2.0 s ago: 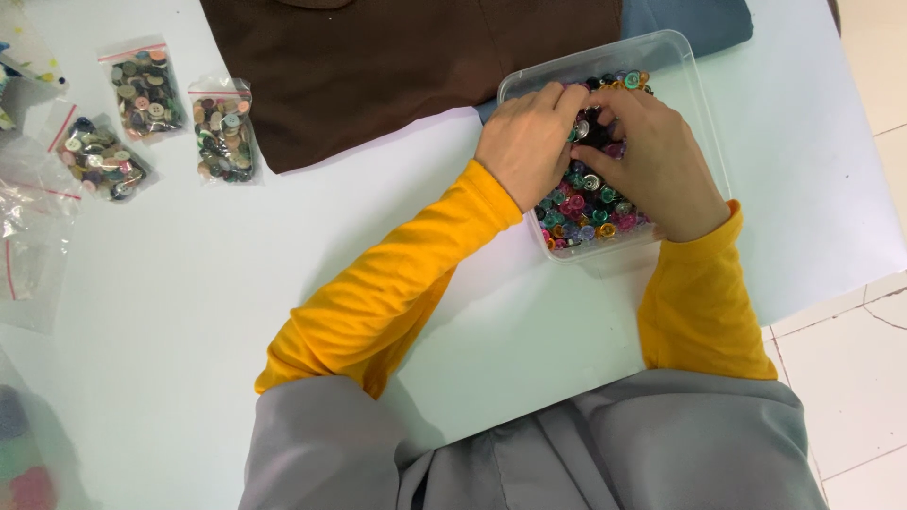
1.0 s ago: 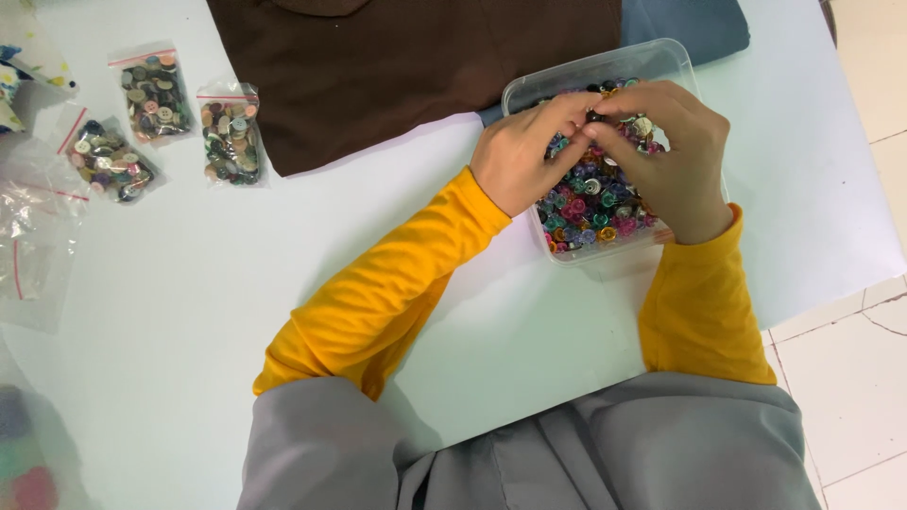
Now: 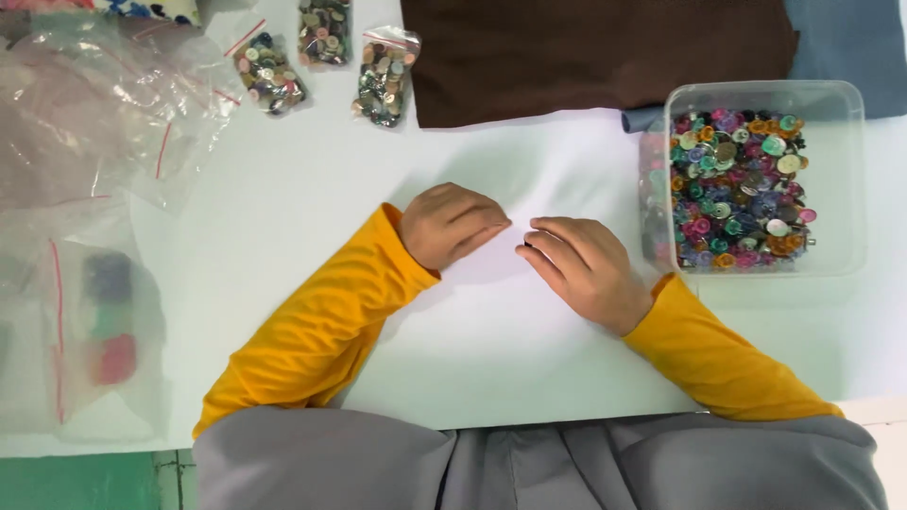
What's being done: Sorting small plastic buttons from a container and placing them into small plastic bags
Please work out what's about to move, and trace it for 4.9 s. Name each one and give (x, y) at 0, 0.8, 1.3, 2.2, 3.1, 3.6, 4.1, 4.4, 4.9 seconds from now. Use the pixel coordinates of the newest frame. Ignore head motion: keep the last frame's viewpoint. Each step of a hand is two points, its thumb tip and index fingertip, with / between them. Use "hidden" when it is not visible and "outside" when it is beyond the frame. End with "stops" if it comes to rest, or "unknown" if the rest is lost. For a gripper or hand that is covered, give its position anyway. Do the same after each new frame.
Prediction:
round black button: (527, 241) (500, 178) (510, 177) (486, 175) stops
left hand: (500, 222)/(499, 221) (456, 197)/(448, 179) (454, 194)/(449, 180) (453, 195)/(448, 171) (715, 161)/(737, 119) (705, 148)/(742, 125) (726, 152)/(745, 149) (724, 145)/(741, 128) (771, 146)/(777, 132)
right hand: (519, 244)/(526, 236) (479, 183)/(483, 169) (491, 185)/(493, 167) (496, 186)/(497, 163) (740, 173)/(766, 136) (791, 141)/(785, 127) (778, 168)/(768, 154) (760, 163)/(751, 148) (797, 146)/(796, 139)

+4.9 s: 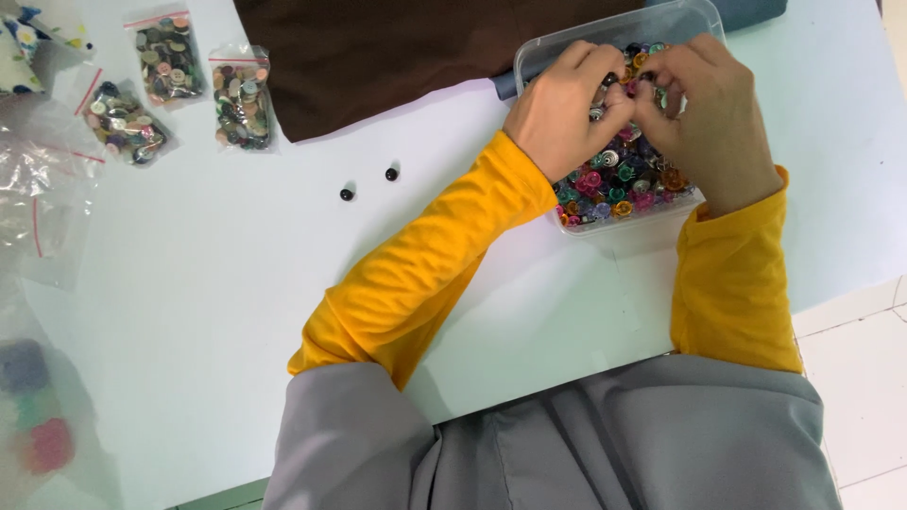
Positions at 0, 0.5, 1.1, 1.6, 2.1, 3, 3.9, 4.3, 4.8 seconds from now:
round black button: (346, 194) (325, 203) (301, 214) stops
round black button: (611, 79) (340, 152) (228, 235) (228, 239) (233, 230) (239, 224) stops
round black button: (646, 76) (469, 179) (353, 195) (371, 185) (385, 177) (400, 166) stops
left hand: (615, 96)/(617, 80) (349, 160)/(337, 145) (237, 238)/(229, 223) (255, 251)/(221, 219) (241, 237)/(229, 215) (475, 204)/(484, 211) (570, 132)/(568, 105) (570, 86)/(573, 84) (568, 69)/(581, 56)
right hand: (650, 87)/(645, 81) (454, 185)/(447, 180) (270, 230)/(267, 225) (299, 222)/(276, 200) (377, 185)/(367, 183) (536, 161)/(518, 161) (624, 110)/(611, 103) (642, 62)/(622, 47) (636, 102)/(606, 91)

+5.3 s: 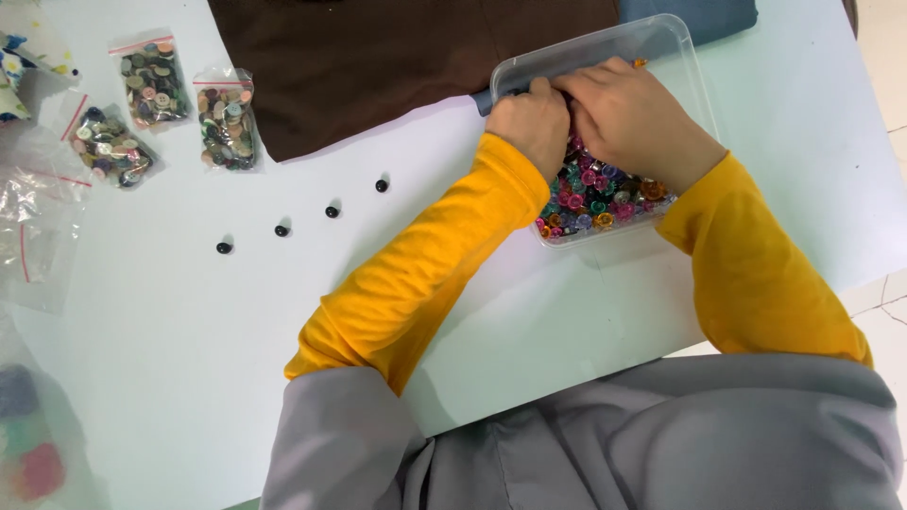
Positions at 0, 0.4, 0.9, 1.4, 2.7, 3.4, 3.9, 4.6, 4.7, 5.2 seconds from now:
round black button: hidden hidden hidden hidden hidden (569, 107) (509, 104) (315, 261) (318, 259) (326, 257)
round black button: hidden hidden hidden hidden hidden (579, 109) (586, 102) (295, 313) (295, 313) (345, 257)
left hand: (547, 117)/(546, 104) (543, 115)/(551, 116) (564, 122)/(579, 96) (545, 124)/(555, 128) (576, 123)/(579, 115) (578, 117)/(574, 99) (505, 121)/(516, 84) (312, 269)/(305, 257) (315, 267)/(307, 254) (323, 264)/(312, 253)
right hand: (574, 105)/(552, 89) (580, 120)/(576, 122) (637, 109)/(600, 112) (604, 105)/(601, 91) (601, 103)/(592, 96) (593, 109)/(589, 100) (591, 99)/(592, 82) (330, 286)/(317, 271) (325, 314)/(308, 282) (352, 260)/(342, 253)

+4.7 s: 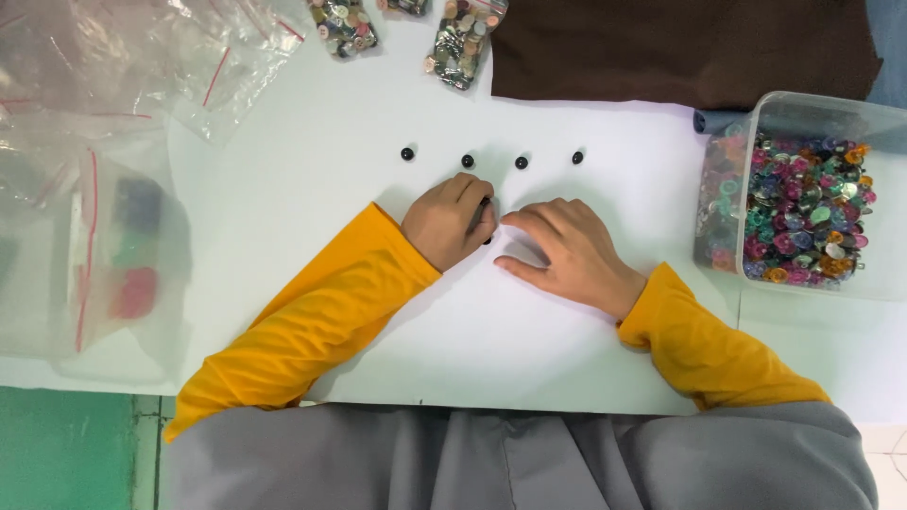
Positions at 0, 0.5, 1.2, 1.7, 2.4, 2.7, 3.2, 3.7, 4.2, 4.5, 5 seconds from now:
round black button: (485, 201) (496, 203) (521, 179) (524, 175) stops
round black button: (488, 241) (534, 210) (584, 175) stops
left hand: (490, 207)/(491, 192) (501, 208)/(501, 193) (530, 192)/(521, 178) (527, 197)/(522, 183) (751, 228)/(812, 158) (745, 186)/(769, 153) (807, 187)/(841, 159) (750, 176)/(802, 148) (719, 228)/(732, 217) (711, 206)/(739, 210) (753, 232)/(754, 235)
right hand: (501, 255)/(505, 218) (538, 215)/(537, 205) (584, 184)/(597, 175) (587, 200)/(597, 189) (796, 253)/(843, 164) (808, 211)/(838, 157) (880, 176)/(868, 192) (885, 180)/(820, 182) (813, 224)/(797, 201) (796, 228)/(787, 209) (856, 191)/(853, 177)

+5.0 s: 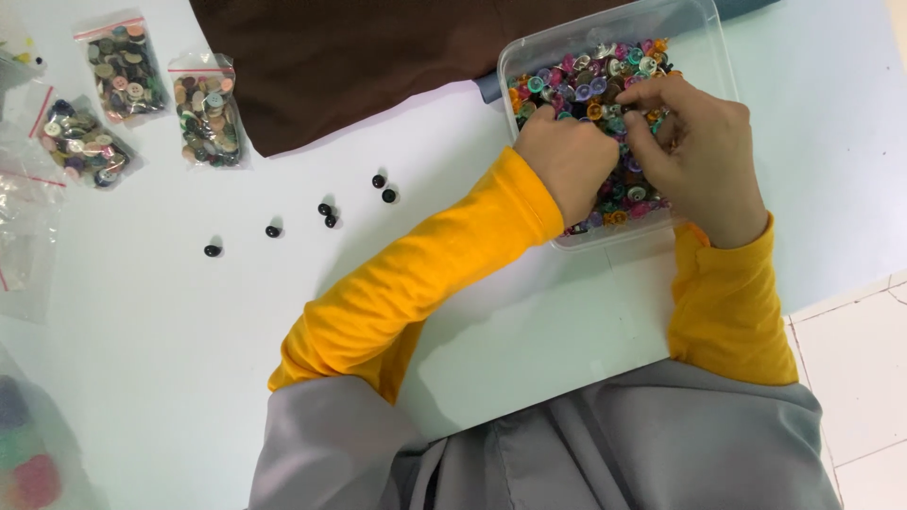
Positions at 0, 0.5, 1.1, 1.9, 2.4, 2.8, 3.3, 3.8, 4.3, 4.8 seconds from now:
round black button: hidden hidden hidden (284, 251) (216, 268) (217, 271) (228, 261) stops
round black button: hidden hidden hidden (401, 243) (254, 266) (244, 263) (270, 239) (288, 227) stops
left hand: (583, 182)/(586, 184) (599, 188)/(591, 178) (605, 178)/(596, 184) (293, 261)/(278, 244) (229, 270)/(216, 258) (233, 270)/(188, 241) (239, 256)/(224, 238) (241, 268)/(194, 240) (440, 296)/(430, 261) (595, 223)/(595, 174)
right hand: (636, 116)/(626, 104) (630, 117)/(625, 101) (632, 116)/(625, 104) (403, 248)/(387, 231) (262, 267)/(248, 264) (247, 267)/(227, 243) (245, 252)/(238, 241) (247, 265)/(223, 245) (514, 156)/(525, 132) (639, 195)/(622, 164)

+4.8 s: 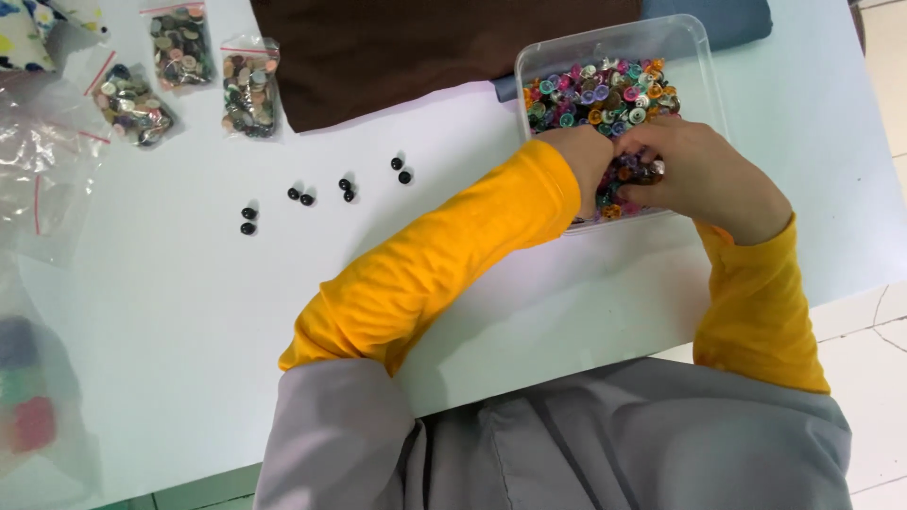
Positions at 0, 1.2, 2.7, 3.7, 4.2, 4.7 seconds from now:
round black button: hidden hidden hidden (463, 133) (153, 234) (175, 238)
round black button: hidden hidden hidden hidden (232, 221) (182, 235)
left hand: (591, 221)/(593, 177) (589, 145)/(600, 156) (602, 40)/(614, 43) (474, 141)/(486, 119) (174, 234)/(158, 225) (197, 240)/(186, 228)
right hand: (632, 195)/(618, 165) (626, 150)/(633, 118) (591, 136)/(579, 122) (552, 118)/(538, 118) (257, 236)/(239, 231) (185, 238)/(186, 229)

